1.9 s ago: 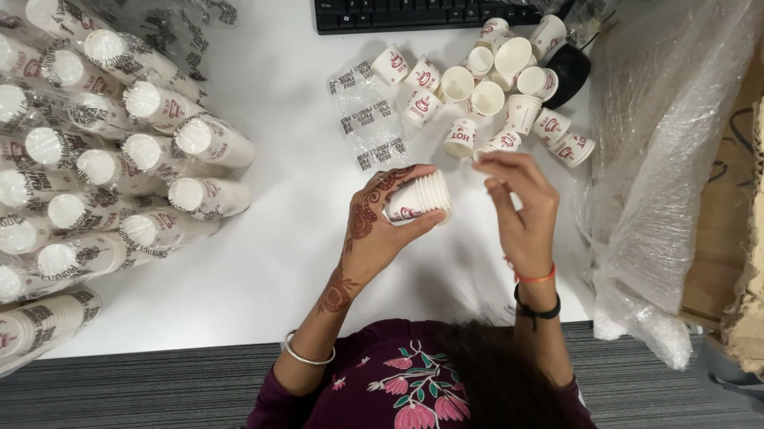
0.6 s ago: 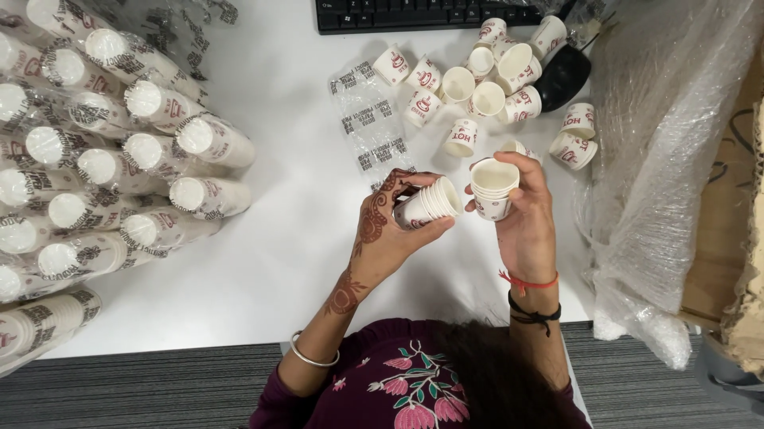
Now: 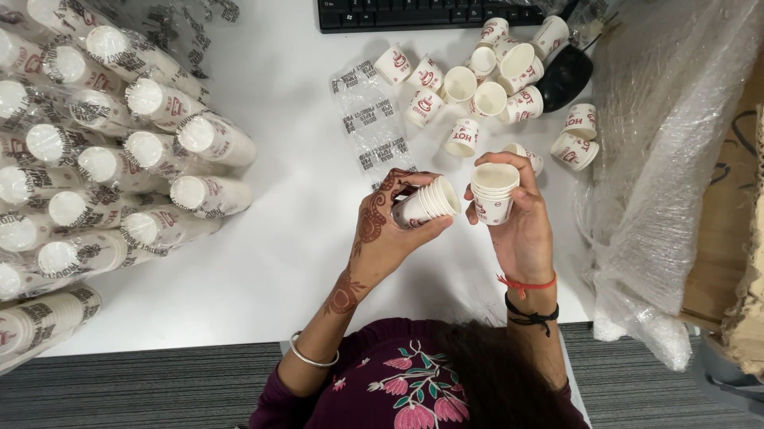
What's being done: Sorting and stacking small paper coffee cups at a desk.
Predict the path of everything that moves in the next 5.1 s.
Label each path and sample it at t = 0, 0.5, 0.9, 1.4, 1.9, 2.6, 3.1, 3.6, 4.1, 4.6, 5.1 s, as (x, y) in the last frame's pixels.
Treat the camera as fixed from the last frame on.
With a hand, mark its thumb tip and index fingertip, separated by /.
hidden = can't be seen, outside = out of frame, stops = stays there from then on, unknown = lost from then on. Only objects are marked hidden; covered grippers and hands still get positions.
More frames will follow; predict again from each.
tall stack of paper cups: (427, 204) (427, 204) (428, 205) (454, 215) (444, 212) (483, 190) (486, 191) (482, 191) (481, 196) (455, 211) (436, 188)
short stack of paper cups: (494, 192) (494, 192) (491, 187) (481, 213) hidden hidden hidden hidden hidden hidden hidden
clear printed plastic sleeve: (371, 119) (371, 119) (371, 119) (371, 119) (371, 119) (383, 131) (366, 131) (379, 117) (382, 140) (401, 160) (431, 191)
left hand: (450, 222)/(431, 182) (450, 221)/(430, 182) (451, 225)/(432, 184) (459, 229)/(460, 186) (394, 200)/(382, 174) (395, 196)/(387, 183) (392, 192)/(404, 172) (397, 187)/(401, 166) (411, 198)/(421, 159) (431, 222)/(455, 187) (449, 256)/(489, 228)
right hand: (519, 187)/(492, 160) (514, 194)/(494, 153) (506, 198)/(515, 181) (448, 235)/(471, 213) (425, 232)/(435, 187) (489, 200)/(511, 166) (486, 204)/(525, 165) (473, 210)/(536, 165) (456, 211)/(547, 189) (440, 223)/(490, 215) (447, 264)/(441, 221)

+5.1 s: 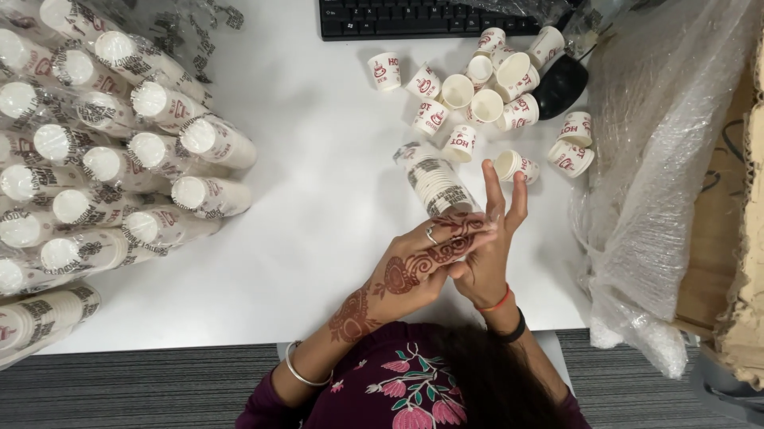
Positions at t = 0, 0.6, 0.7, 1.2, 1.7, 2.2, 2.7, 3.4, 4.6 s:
tall stack of paper cups: (439, 191) (437, 199) (439, 208) (438, 205) (451, 209) (448, 206) (462, 189) (389, 174) (227, 173)
clear printed plastic sleeve: (437, 188) (436, 199) (441, 210) (437, 205) (450, 209) (448, 206) (462, 189) (389, 174) (227, 173)
left hand: (452, 258)/(492, 230) (440, 247)/(474, 220) (444, 239)/(465, 201) (436, 218)/(431, 174) (438, 198)/(445, 179) (452, 198)/(448, 173) (451, 184)/(471, 172) (366, 167)/(363, 149) (294, 221)/(331, 198)
right hand: (450, 264)/(443, 223) (442, 243)/(440, 221) (446, 231)/(439, 214) (435, 216)/(449, 195) (467, 205)/(461, 194) (457, 199)/(451, 185) (471, 211)/(469, 196) (442, 221)/(478, 157) (254, 203)/(245, 146)

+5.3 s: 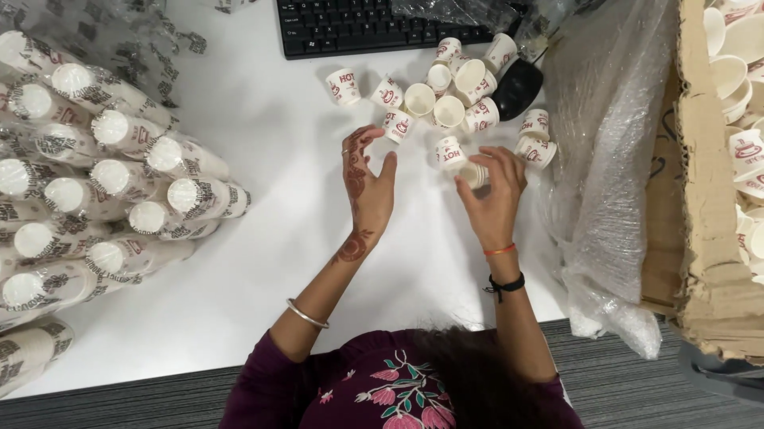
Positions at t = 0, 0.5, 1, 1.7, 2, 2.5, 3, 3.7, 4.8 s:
small white paper cup: (398, 125) (413, 132) (412, 133) (413, 140) (390, 152) (391, 176) (422, 203) hidden hidden
small white paper cup: (449, 153) (449, 153) (449, 153) (449, 153) (449, 153) (474, 176) (438, 202) (434, 197) hidden
small white paper cup: (475, 175) (462, 203) (443, 208) (434, 196) (431, 195) (431, 195) (432, 197) (433, 199) (400, 222)
small white paper cup: (536, 150) (536, 150) (536, 150) (536, 150) (536, 150) (536, 150) (536, 150) (536, 150) (437, 185)
left hand: (393, 157)/(380, 132) (417, 148)/(403, 130) (413, 152)/(407, 119) (412, 161)/(419, 132) (397, 161)/(386, 142) (397, 186)/(385, 152) (439, 225)/(434, 167) (423, 216)/(427, 168) (416, 239)/(403, 200)
right hand: (458, 180)/(472, 160) (461, 212)/(459, 191) (446, 203)/(455, 195) (441, 200)/(444, 180) (471, 192)/(468, 169) (489, 175)/(487, 165) (442, 195)/(444, 189) (416, 225)/(427, 204) (417, 197)/(442, 172)

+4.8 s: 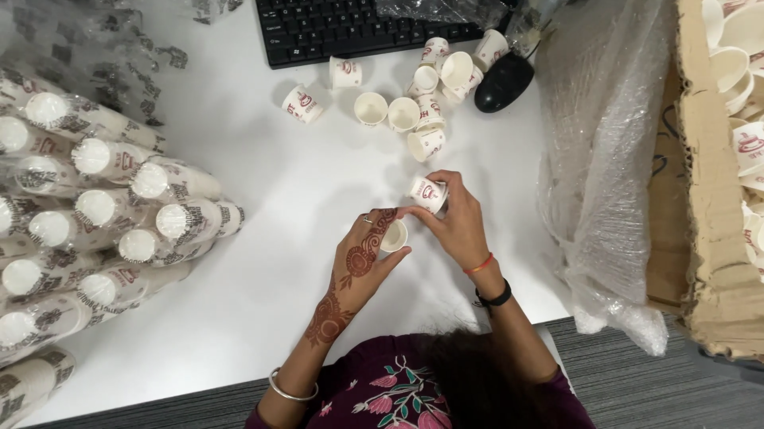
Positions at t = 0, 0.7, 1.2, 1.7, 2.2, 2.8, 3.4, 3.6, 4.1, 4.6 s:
small white paper cup: (303, 104) (303, 104) (266, 188) (302, 201) (338, 207) (335, 206) (325, 187) stops
small white paper cup: (460, 73) (460, 73) (460, 73) (460, 73) (460, 73) (460, 73) (460, 73) (460, 73) (460, 73) (435, 79)
small white paper cup: (427, 112) (427, 112) (427, 112) (427, 112) (465, 159) (420, 202) (403, 206) (417, 204) (373, 246) hidden
small white paper cup: (392, 235) (373, 243) stops
small white paper cup: (426, 143) (426, 143) (439, 171) (412, 206) (412, 206) hidden hidden hidden hidden hidden
small white paper cup: (429, 193) (410, 208) (410, 208) (410, 208) (410, 208) (410, 208) (398, 208) (397, 209) (369, 248) hidden
left hand: (409, 251)/(394, 212) (375, 213)/(361, 183) (303, 187)/(274, 152) (330, 210)/(310, 164) (354, 216)/(349, 187) (362, 215)/(356, 177) (359, 191)/(358, 156) (350, 195)/(357, 157) (345, 193)/(358, 161) (345, 190)/(356, 163)
right hand: (408, 207)/(432, 180) (454, 187)/(428, 150) (454, 185)/(452, 177) (449, 200)/(455, 174) (460, 174)/(475, 146) (427, 220)/(423, 212) (398, 228)/(408, 217) (405, 224)/(416, 214) (376, 275)/(387, 251) (425, 75)/(439, 38)

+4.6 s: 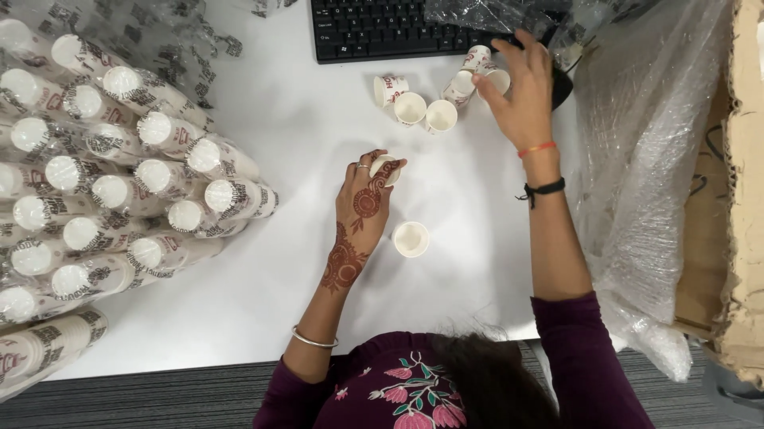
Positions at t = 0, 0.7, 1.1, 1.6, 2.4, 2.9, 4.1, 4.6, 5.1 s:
small white paper cup: (384, 170) (387, 175) (392, 164) (419, 186) hidden hidden hidden hidden hidden
small white paper cup: (409, 108) (409, 108) (409, 108) (409, 108) (409, 108) (387, 121) (366, 155) (384, 166) (381, 162)
small white paper cup: (441, 116) (441, 116) (441, 116) (419, 188) (427, 183) (422, 187) hidden hidden hidden
small white paper cup: (460, 87) (460, 87) (460, 87) (460, 87) (460, 87) (460, 87) (460, 87) (460, 87) (427, 156)
small white paper cup: (477, 58) (455, 115) (447, 121) stops
small white paper cup: (494, 82) (441, 147) (445, 164) (431, 172) (470, 152) (424, 183) hidden hidden hidden
left hand: (388, 184)/(402, 159) (396, 189)/(391, 150) (405, 178)/(389, 140) (430, 203)/(416, 158) (395, 157)/(383, 117) (392, 166)/(381, 123) (391, 158)/(368, 133) (397, 171)/(386, 159) (386, 165)/(381, 136)
right hand: (478, 79)/(497, 44) (449, 177)/(444, 159) (449, 155)/(446, 149) (447, 159)/(447, 152) (480, 166)/(481, 160) (435, 203)/(428, 197) (448, 223)/(458, 195) (443, 159)/(451, 123) (429, 163)/(430, 141)

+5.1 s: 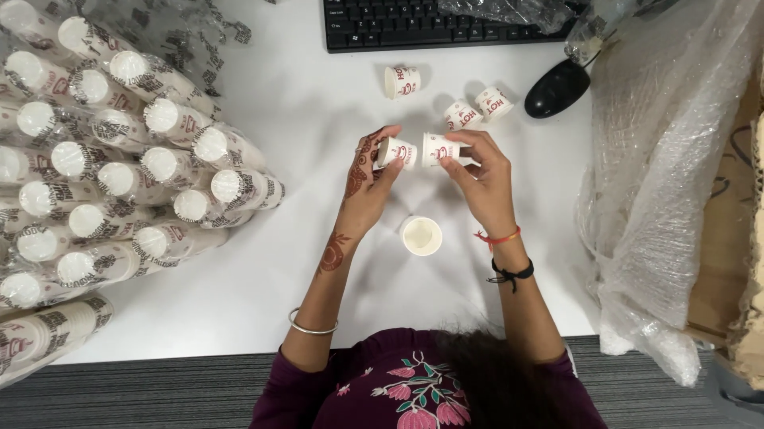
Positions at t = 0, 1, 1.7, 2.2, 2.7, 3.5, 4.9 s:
small white paper cup: (441, 150) (420, 156) (410, 155) hidden hidden hidden hidden
small white paper cup: (461, 116) (464, 131) (433, 153) (434, 169) (426, 236) hidden hidden
small white paper cup: (421, 236) (421, 236) (421, 236) (421, 236) (419, 235) (416, 241) (495, 194)
left hand: (398, 159)/(394, 129) (421, 170)/(410, 150) (416, 166)/(416, 140) (459, 198)/(446, 126) (431, 276)/(411, 195) (420, 255)/(420, 217) (523, 62)/(508, 2)
right hand: (442, 158)/(444, 135) (449, 135)/(466, 98) (434, 161)/(434, 129) (428, 188)/(422, 138) (419, 256)/(437, 228) (397, 269)/(420, 244) (464, 205)/(528, 172)

